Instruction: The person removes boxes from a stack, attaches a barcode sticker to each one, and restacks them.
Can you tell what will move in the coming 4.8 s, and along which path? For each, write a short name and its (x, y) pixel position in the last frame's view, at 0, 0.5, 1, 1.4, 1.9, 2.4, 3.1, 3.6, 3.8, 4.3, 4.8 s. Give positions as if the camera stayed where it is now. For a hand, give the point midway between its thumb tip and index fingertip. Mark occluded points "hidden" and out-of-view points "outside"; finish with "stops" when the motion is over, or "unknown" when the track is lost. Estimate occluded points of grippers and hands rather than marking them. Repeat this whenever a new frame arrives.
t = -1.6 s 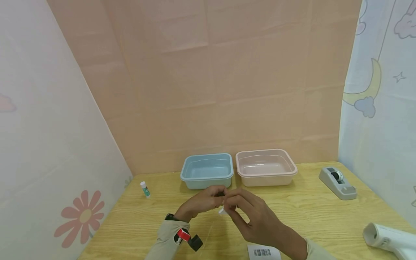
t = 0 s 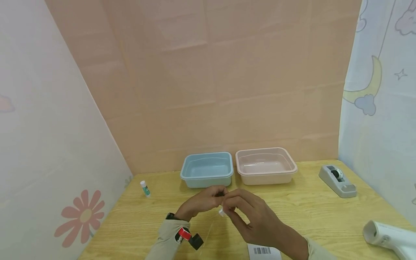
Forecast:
white barcode sticker: (222, 212) (223, 212) (223, 212) (223, 212) (223, 212) (218, 213) (217, 213) (216, 213) (216, 213) (221, 211) (228, 191)
white sticker backing paper: hidden hidden hidden hidden hidden (224, 199) (232, 210) (238, 217) (233, 222) stops
left hand: (233, 202) (233, 203) (233, 203) (233, 204) (233, 203) (232, 204) (232, 208) (234, 217) (231, 218) (231, 216) (231, 202)
right hand: (228, 214) (229, 214) (229, 215) (229, 215) (229, 215) (229, 216) (229, 217) (230, 217) (229, 216) (231, 211) (237, 189)

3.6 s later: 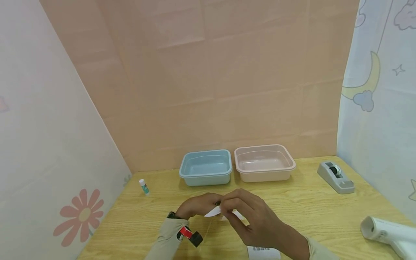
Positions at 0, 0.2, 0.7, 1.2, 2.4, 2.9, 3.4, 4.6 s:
white barcode sticker: (214, 212) (214, 212) (220, 209) (226, 189) (228, 176) (228, 175) (227, 175) (219, 180)
left hand: (232, 214) (230, 216) (230, 214) (229, 199) (224, 182) (221, 178) (218, 179) (211, 188)
right hand: (227, 215) (227, 214) (229, 209) (235, 187) (243, 182) (243, 181) (243, 180) (234, 182)

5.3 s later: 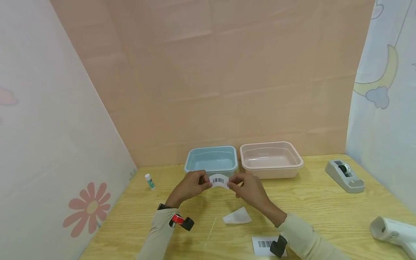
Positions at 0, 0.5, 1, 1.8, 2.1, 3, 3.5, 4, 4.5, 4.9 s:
white barcode sticker: (219, 181) (216, 182) (213, 182) (210, 180) stops
left hand: (213, 187) (210, 189) (208, 188) (207, 186) (207, 186) (207, 185) stops
right hand: (231, 187) (228, 189) (223, 188) (221, 186) (221, 185) (221, 184) (222, 183) (224, 181) stops

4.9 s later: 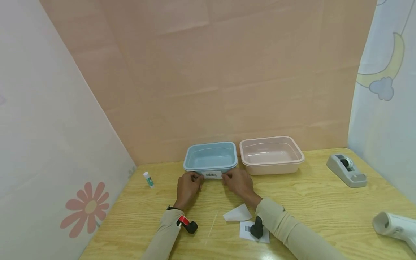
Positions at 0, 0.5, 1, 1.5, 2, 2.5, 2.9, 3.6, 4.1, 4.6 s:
left hand: (205, 179) (208, 180) (214, 177) (211, 178) stops

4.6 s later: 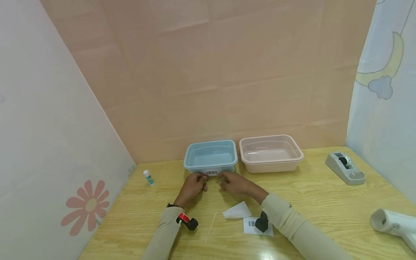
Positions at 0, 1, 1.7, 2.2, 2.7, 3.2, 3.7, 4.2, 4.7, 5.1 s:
white barcode sticker: (254, 226) (254, 226) (259, 228) (261, 227) (262, 228) (239, 208) (239, 173) (241, 170) (241, 168) (236, 165)
left hand: (210, 179) (213, 181) (213, 182) (214, 182) (217, 182) (228, 179) (230, 176) stops
right hand: (221, 182) (247, 215) (251, 227) (253, 226) (254, 224) (246, 198) (250, 165) (253, 161) (253, 159) (243, 157)

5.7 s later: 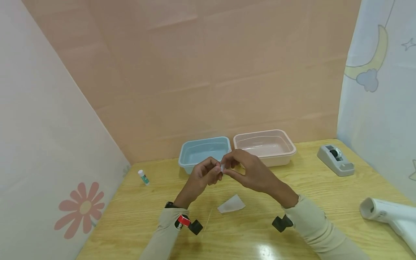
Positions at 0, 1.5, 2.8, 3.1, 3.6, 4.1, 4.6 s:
white barcode sticker: (222, 168) (221, 169) (221, 171) (222, 172) (226, 174) (227, 177) (227, 177)
left hand: (222, 171) (223, 172) (221, 172) (222, 173) (225, 177) (227, 179) (227, 181)

